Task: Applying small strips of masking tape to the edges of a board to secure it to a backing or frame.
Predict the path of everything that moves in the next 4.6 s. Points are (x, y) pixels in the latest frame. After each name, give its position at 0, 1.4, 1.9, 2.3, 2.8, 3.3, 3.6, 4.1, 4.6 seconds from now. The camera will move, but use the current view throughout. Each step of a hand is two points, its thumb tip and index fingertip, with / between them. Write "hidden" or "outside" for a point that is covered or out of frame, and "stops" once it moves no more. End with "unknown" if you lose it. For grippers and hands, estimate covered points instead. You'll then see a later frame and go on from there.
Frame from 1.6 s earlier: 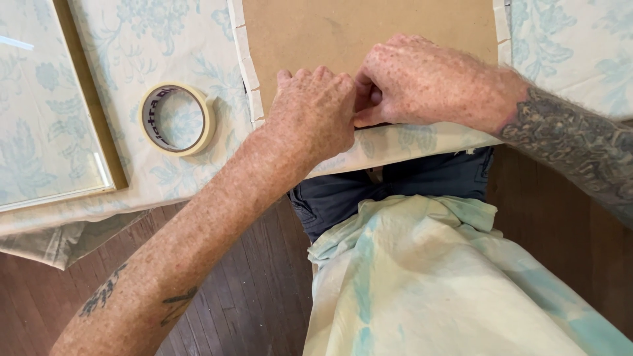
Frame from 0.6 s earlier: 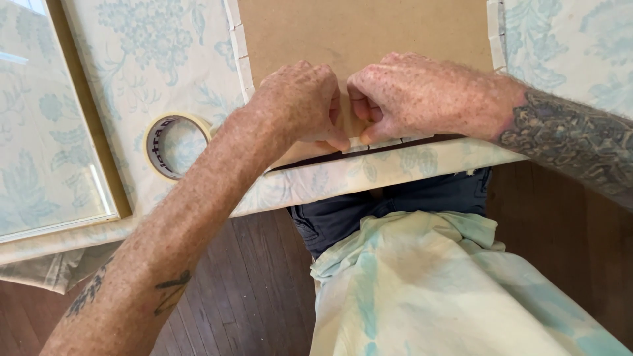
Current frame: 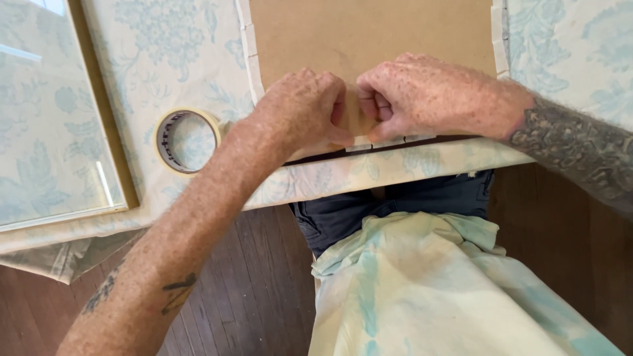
roll of masking tape: (189, 141) (189, 141) (189, 141) (189, 141) (196, 149) (211, 150) (221, 146) (203, 139) (188, 133)
small strip of masking tape: hidden hidden hidden hidden hidden (267, 130) (266, 126) (336, 175) (415, 229)
left hand: (343, 146)/(333, 132) (365, 188)/(347, 145) (385, 180)/(359, 139) (229, 176)/(202, 142) (222, 171)/(212, 148) (255, 150)/(257, 120) (261, 134)/(264, 127) (215, 139)/(226, 142) (227, 131)/(198, 91)
right hand: (376, 137)/(379, 122) (414, 141)/(393, 126) (403, 147)/(377, 127) (403, 106)/(387, 88) (215, 148)/(195, 113) (278, 126)/(265, 107) (266, 136)/(260, 124) (229, 156)/(225, 133) (411, 237)/(397, 200)

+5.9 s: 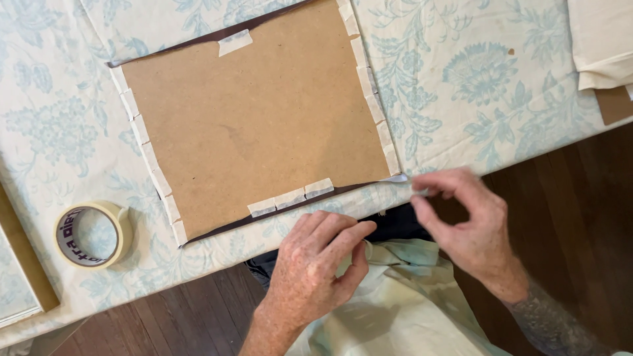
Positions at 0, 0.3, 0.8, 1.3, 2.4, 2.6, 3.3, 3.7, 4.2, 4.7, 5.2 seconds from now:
small strip of masking tape: (368, 244) (362, 237) (358, 230) (357, 227) (353, 226) (359, 229) (348, 196) (343, 185) stops
left hand: (359, 238)/(371, 224) (349, 230)/(362, 218) (346, 225)/(356, 215) (347, 223)/(354, 216) (348, 228)/(347, 222) (354, 231)/(352, 226) (342, 204)/(331, 186) (342, 184)/(340, 184) (337, 180)/(340, 179) stops
right hand: (416, 198)/(417, 183) (410, 193)/(410, 174) (405, 187)/(407, 172) (402, 184)/(407, 175) (360, 235)/(360, 222) (367, 231)/(366, 224) (364, 197)/(370, 187) (351, 186)/(363, 180) (346, 184)/(358, 179) stops

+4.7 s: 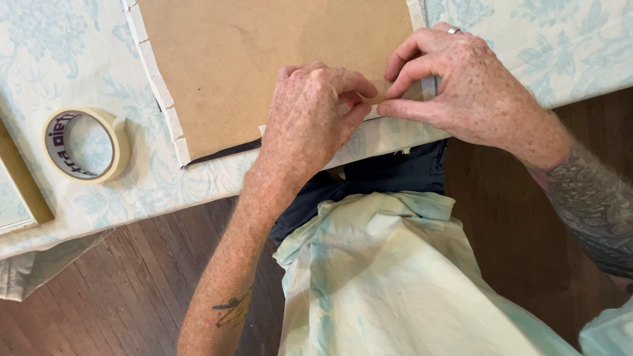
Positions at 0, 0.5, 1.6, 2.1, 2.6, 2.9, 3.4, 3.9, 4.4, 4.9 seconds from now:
small strip of masking tape: (372, 109) (372, 108) (371, 108) (372, 110) (378, 111) (378, 109) (373, 114) (384, 114) (376, 114) (374, 111)
left hand: (367, 108)/(373, 100) (367, 106)/(371, 101) (369, 110)/(368, 93) (367, 115)/(366, 92) (355, 115)/(371, 92) (369, 118)/(368, 99) (354, 108)/(372, 99) (370, 104)/(363, 103) (369, 106)/(358, 106) (361, 107)/(355, 109)
right hand: (378, 109)/(392, 104) (377, 109)/(389, 102) (372, 111)/(390, 105) (375, 114)/(391, 107) (401, 104)/(393, 103) (399, 103)/(394, 99) (388, 115)/(393, 105) (398, 117)/(382, 106) (382, 119)/(393, 106) (381, 114)/(392, 111)

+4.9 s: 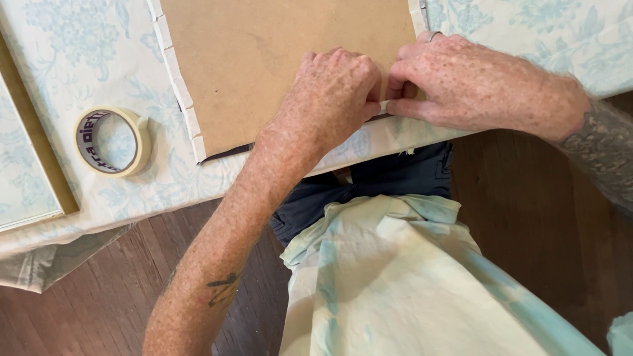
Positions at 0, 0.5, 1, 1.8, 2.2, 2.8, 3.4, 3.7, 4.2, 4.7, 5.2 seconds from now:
left hand: (370, 104)/(364, 106) (370, 105)/(367, 110) (372, 105)/(366, 107) (369, 106)/(368, 103) (375, 106)/(368, 79) (375, 118)/(364, 65) (369, 113)/(356, 78) (357, 99)/(360, 90) (380, 139)/(373, 104) (383, 145)/(366, 110) (391, 153)/(371, 111)
right hand: (389, 109)/(400, 107) (388, 112)/(402, 106) (385, 104)/(406, 104) (390, 105)/(409, 106) (392, 105)/(410, 112) (384, 111)/(418, 108) (405, 107)/(418, 90) (417, 106)/(414, 98) (421, 114)/(407, 92) (419, 141)/(380, 96) (424, 138)/(388, 101)

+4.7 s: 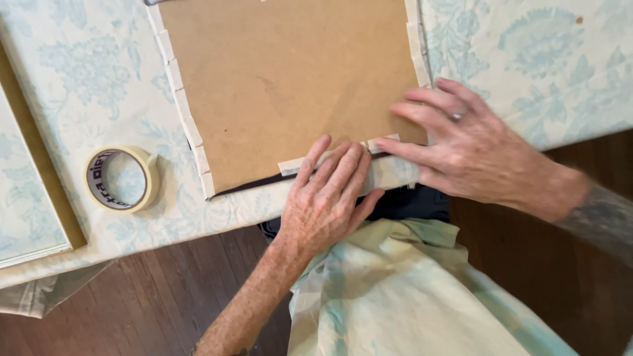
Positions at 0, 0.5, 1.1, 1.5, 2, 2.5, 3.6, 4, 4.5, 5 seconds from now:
roll of masking tape: (122, 178) (122, 178) (122, 178) (122, 178) (122, 178) (118, 180) (138, 226) (134, 214) (128, 201) (124, 190)
small strip of masking tape: hidden hidden hidden hidden hidden hidden (190, 193) (183, 190) (266, 214) (354, 240)
left hand: (384, 185)/(368, 152) (392, 191)/(373, 153) (392, 189)/(371, 153) (397, 191)/(373, 155) (182, 207)/(130, 182) (163, 194)/(146, 177) (186, 206)/(183, 194) (176, 201)/(185, 198) (138, 183)/(138, 176) (164, 179)/(127, 159)
right hand: (418, 176)/(381, 137) (423, 176)/(388, 142) (415, 171)/(390, 143) (439, 147)/(428, 136) (317, 118)/(288, 101) (254, 153)/(222, 127) (188, 208)/(171, 190) (184, 197)/(179, 189) (185, 258)/(176, 250) (350, 246)/(337, 217)

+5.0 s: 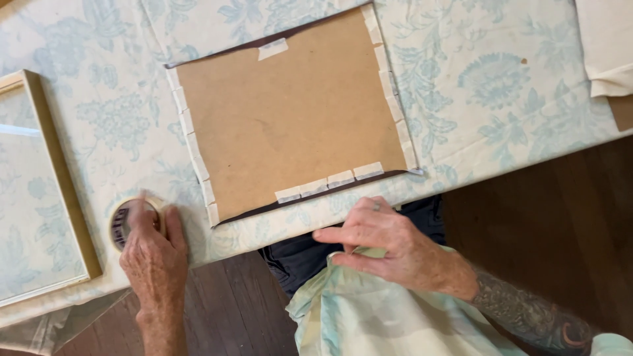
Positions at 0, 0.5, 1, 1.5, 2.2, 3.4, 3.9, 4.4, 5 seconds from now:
small strip of masking tape: (335, 255) (415, 202) (422, 195) (416, 192) (411, 161) (430, 163) (431, 162) (433, 162) (408, 157)
left hand: (170, 211)/(139, 195) (294, 210)/(279, 197) (415, 201)/(412, 198) (409, 193)/(404, 190) (397, 171)/(404, 156) (406, 169)/(415, 161) (406, 170)/(418, 160) (403, 172)/(418, 158) (392, 175)/(412, 144)
right hand: (333, 261)/(319, 234) (424, 217)/(423, 182) (433, 210)/(429, 177) (424, 178)/(433, 163) (417, 175)/(417, 169) (412, 174)/(428, 167) (415, 172)/(425, 171) (417, 174)/(418, 169) (413, 169)/(417, 162)

